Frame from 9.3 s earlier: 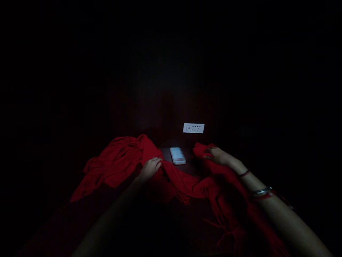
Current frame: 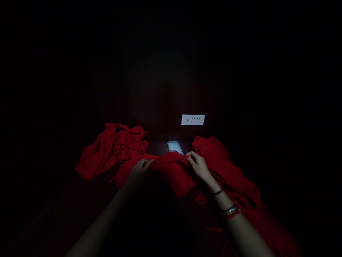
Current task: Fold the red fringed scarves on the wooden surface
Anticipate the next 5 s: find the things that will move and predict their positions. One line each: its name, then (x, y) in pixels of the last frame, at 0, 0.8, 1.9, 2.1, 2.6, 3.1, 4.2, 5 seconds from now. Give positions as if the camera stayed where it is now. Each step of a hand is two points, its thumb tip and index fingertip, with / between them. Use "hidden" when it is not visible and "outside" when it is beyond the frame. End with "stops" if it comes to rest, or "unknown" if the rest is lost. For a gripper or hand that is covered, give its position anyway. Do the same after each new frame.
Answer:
red fringed scarf: (168, 171) (170, 169) (168, 168) (167, 163) (183, 144) (142, 166) (138, 186) (147, 184)
left hand: (146, 169)/(152, 160) (148, 153)/(147, 157) (164, 146)/(163, 148) (156, 162)/(155, 159) (117, 146)/(117, 143) (72, 130)/(74, 127) unknown
right hand: (186, 157)/(184, 158) (196, 149)/(193, 150) (166, 164)/(162, 155) (175, 148)/(178, 147) (231, 102)/(238, 104) (206, 122)/(206, 122) (189, 181)/(187, 183) (169, 168)/(170, 165)

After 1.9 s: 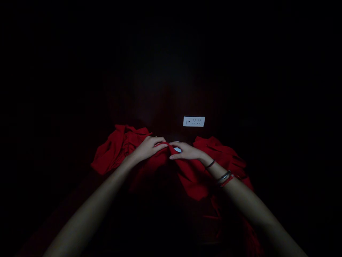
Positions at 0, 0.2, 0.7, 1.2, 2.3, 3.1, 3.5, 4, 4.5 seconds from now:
red fringed scarf: (171, 164) (170, 160) (184, 143) (149, 163) (144, 180) (151, 179) (154, 180) (153, 174) (156, 174)
left hand: (167, 144)/(166, 146) (160, 158)/(159, 156) (127, 145)/(127, 142) (92, 131)/(92, 128) unknown
right hand: (169, 159)/(166, 152) (176, 146)/(180, 146) (225, 106)/(231, 108) (205, 123)/(205, 124) (190, 176)/(188, 178) (172, 164)/(173, 162) (169, 164)/(167, 164) (171, 164)/(169, 163) (172, 158)/(171, 159)

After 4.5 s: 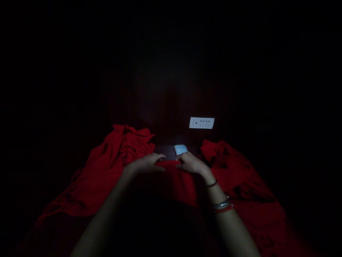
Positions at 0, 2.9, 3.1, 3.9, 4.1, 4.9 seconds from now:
red fringed scarf: (158, 186) (152, 188) (153, 186) (153, 191) (153, 192) (157, 183)
left hand: (161, 169)/(163, 159) (133, 158)/(131, 160) (166, 168)/(167, 166) (172, 187)/(173, 180) (171, 182)/(172, 187) (165, 168)/(168, 168)
right hand: (177, 167)/(177, 168) (223, 191)/(216, 191) (206, 170)/(203, 168) (219, 170)/(217, 172) (225, 186)/(218, 183) (199, 163)/(197, 163)

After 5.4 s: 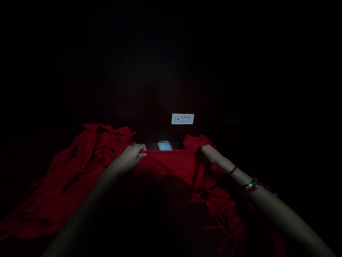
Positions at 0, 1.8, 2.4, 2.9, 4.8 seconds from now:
red fringed scarf: (150, 170) (130, 177) (122, 175) (133, 149) (140, 177)
left hand: (145, 152)/(145, 154) (117, 132)/(117, 133) (107, 131)/(107, 131) (87, 127)/(85, 126) (154, 173)/(155, 176)

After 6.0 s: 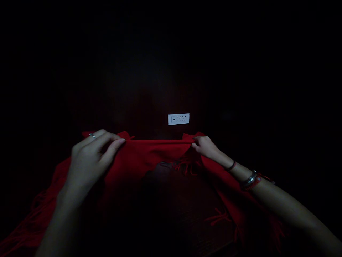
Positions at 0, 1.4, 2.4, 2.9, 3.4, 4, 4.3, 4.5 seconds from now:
red fringed scarf: (136, 158) (143, 165) (143, 177) (137, 177) stops
left hand: (120, 139)/(121, 145) (132, 147)/(131, 149) (169, 183)/(173, 182) (163, 169)/(163, 174) (163, 170)/(164, 172) (160, 170)/(163, 171) (162, 171)/(163, 170) (162, 175)/(165, 174)

